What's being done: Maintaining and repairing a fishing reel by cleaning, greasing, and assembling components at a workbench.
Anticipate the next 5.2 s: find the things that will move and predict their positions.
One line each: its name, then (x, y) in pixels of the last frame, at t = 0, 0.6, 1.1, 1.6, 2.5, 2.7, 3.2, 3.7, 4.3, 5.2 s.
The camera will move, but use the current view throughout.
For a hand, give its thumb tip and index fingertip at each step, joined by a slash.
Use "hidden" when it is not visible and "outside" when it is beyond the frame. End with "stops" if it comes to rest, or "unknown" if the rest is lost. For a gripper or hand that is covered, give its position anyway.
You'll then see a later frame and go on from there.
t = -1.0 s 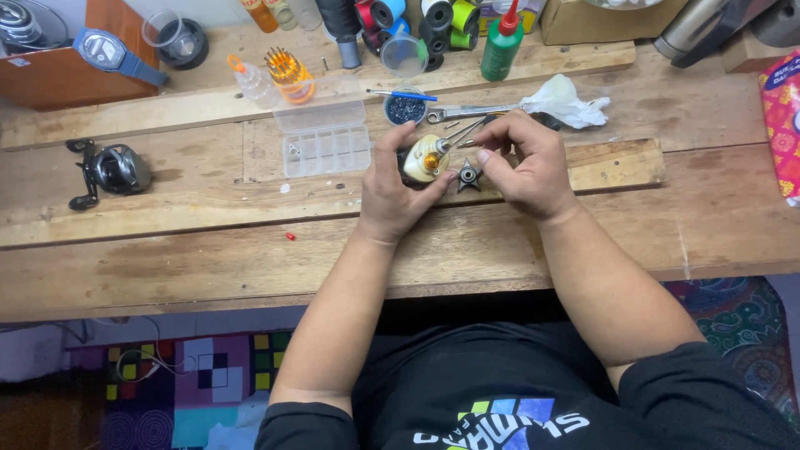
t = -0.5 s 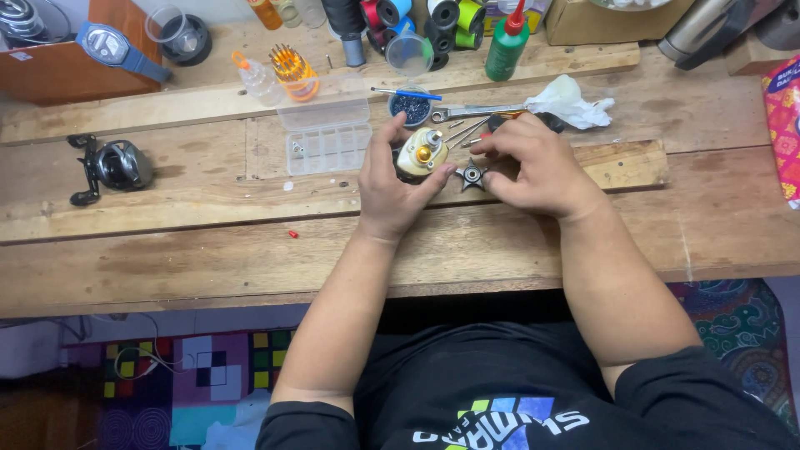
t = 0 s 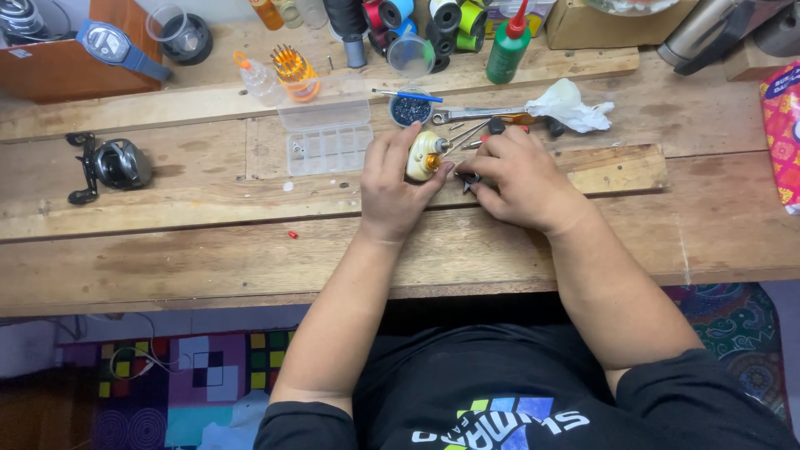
cream and gold fishing reel: (422, 156) (442, 162) stops
metal star drag wheel: (469, 179) (473, 150) stops
left hand: (452, 162)/(417, 125) (464, 171)/(435, 139) (464, 171)/(442, 137) (461, 174)/(446, 142) (460, 177)/(445, 139) (464, 178)/(451, 143) (462, 170)/(447, 139) stops
right hand: (476, 191)/(468, 172) (477, 160)/(475, 135) (478, 157)/(472, 141) (482, 153)/(478, 150) (484, 162)/(480, 135) (483, 150)/(479, 153) (477, 166)/(474, 137) (477, 180)/(471, 140) (483, 179)/(478, 115) (551, 134)/(497, 143)

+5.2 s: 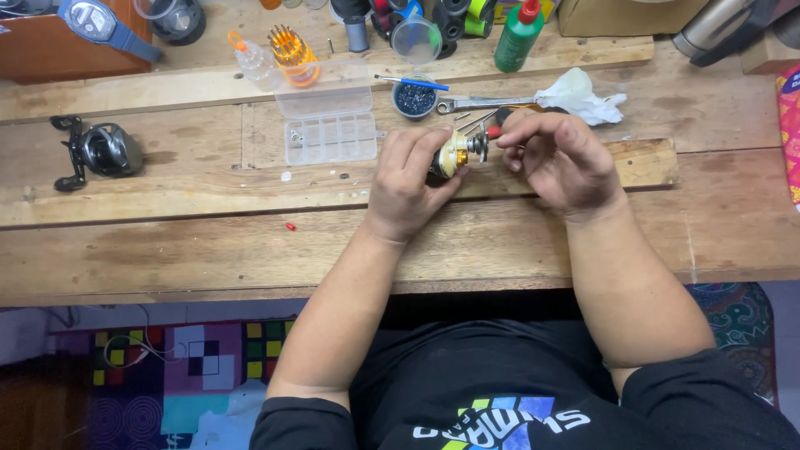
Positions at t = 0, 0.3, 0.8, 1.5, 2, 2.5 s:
metal star drag wheel: (481, 146) (482, 145) (479, 143) (477, 143) (479, 142) (454, 119)
left hand: (468, 165)/(449, 130) (469, 164)/(450, 130) (467, 164)/(448, 130) (466, 164)/(448, 130) (467, 164)/(449, 129) (462, 167)/(425, 122)
right hand: (563, 127)/(504, 135) (543, 125)/(487, 127) (554, 112)/(503, 123) (557, 111)/(506, 131) (533, 119)/(484, 116) (472, 190)/(469, 113)

